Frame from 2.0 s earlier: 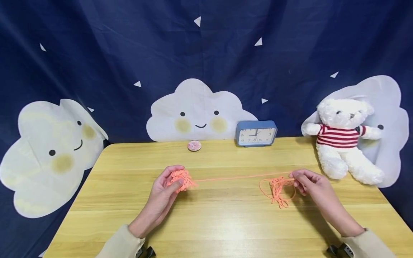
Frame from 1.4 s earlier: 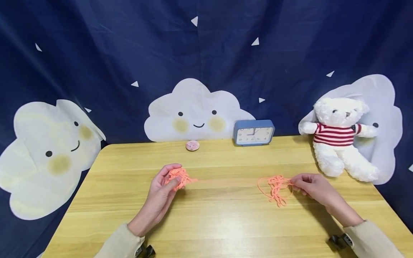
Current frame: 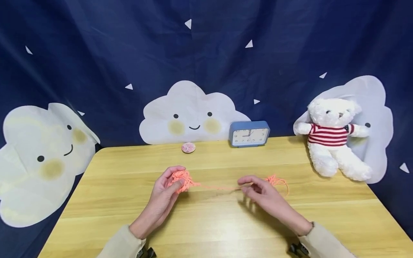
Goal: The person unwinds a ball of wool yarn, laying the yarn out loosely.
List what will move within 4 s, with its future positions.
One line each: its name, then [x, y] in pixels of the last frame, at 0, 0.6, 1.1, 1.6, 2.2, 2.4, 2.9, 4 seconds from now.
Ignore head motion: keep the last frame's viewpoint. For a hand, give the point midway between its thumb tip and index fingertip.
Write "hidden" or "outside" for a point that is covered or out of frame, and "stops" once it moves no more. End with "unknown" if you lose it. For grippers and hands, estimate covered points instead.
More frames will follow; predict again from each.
loose pile of orange yarn: [273, 183] [273, 183] [273, 183] [280, 184] [269, 191] [270, 190] stops
right hand: [240, 187] [213, 195] [222, 190] [240, 180] [264, 176] [272, 175] [287, 174] [283, 179]

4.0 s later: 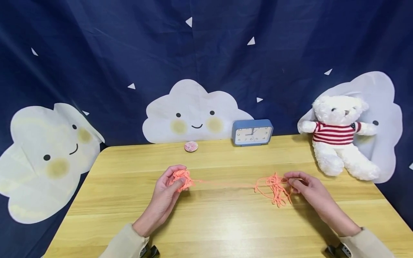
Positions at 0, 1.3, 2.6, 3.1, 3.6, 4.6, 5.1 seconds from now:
loose pile of orange yarn: [276, 188] [277, 188] [280, 181] [275, 198] [276, 190] stops
right hand: [287, 179] [216, 187] [245, 188] [260, 183] [280, 176] [284, 182] [278, 173]

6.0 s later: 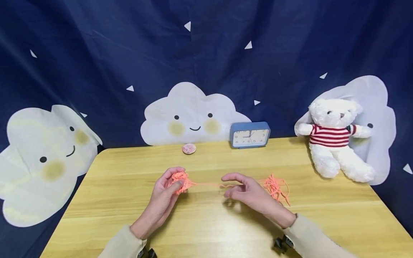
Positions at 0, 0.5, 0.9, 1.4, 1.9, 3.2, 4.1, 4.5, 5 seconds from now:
loose pile of orange yarn: [274, 188] [274, 188] [274, 188] [270, 198] [273, 192] [275, 189] [277, 185] stops
right hand: [225, 188] [218, 194] [234, 186] [256, 181] [277, 178] [285, 181] [235, 185] [222, 189] [236, 185]

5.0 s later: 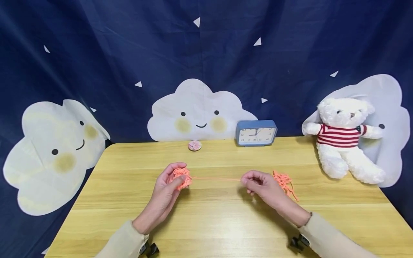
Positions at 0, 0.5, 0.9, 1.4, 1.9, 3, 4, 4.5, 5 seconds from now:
loose pile of orange yarn: [283, 183] [279, 195] [279, 188] [281, 187] [281, 187] [286, 187] [286, 187] [286, 187] [281, 198]
right hand: [242, 183] [266, 176] [282, 175] [295, 177] [291, 180] [265, 171] [225, 186] [247, 182] [262, 181]

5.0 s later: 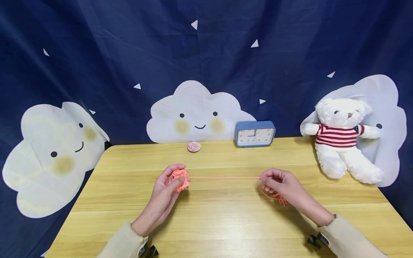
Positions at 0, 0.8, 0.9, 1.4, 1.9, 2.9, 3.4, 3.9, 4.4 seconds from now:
loose pile of orange yarn: [277, 197] [279, 189] [280, 188] [281, 188] [280, 186] [273, 183] [256, 183] [259, 189] [287, 187]
right hand: [261, 181] [285, 180] [288, 179] [297, 178] [290, 178] [243, 183] [237, 185] [255, 187] [283, 183]

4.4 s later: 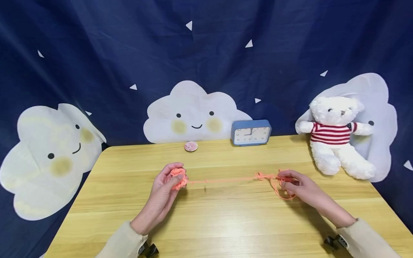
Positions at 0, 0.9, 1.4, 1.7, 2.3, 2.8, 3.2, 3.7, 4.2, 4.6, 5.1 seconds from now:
orange yarn ball: [177, 178] [185, 177] [186, 177] [186, 177] [185, 178] [183, 178] [182, 178] [180, 180] [175, 179] [173, 179] [169, 180]
loose pile of orange yarn: [283, 184] [291, 184] [291, 184] [291, 184] [291, 184] [291, 184] [299, 181] [282, 184] [287, 184] [288, 184] [291, 184]
left hand: [182, 171] [188, 170] [190, 170] [190, 170] [189, 171] [187, 171] [186, 172] [184, 173] [178, 172] [176, 173] [172, 173]
right hand: [279, 181] [247, 173] [214, 183] [205, 188] [215, 189] [235, 179] [253, 169] [272, 163] [287, 164] [300, 167] [308, 173]

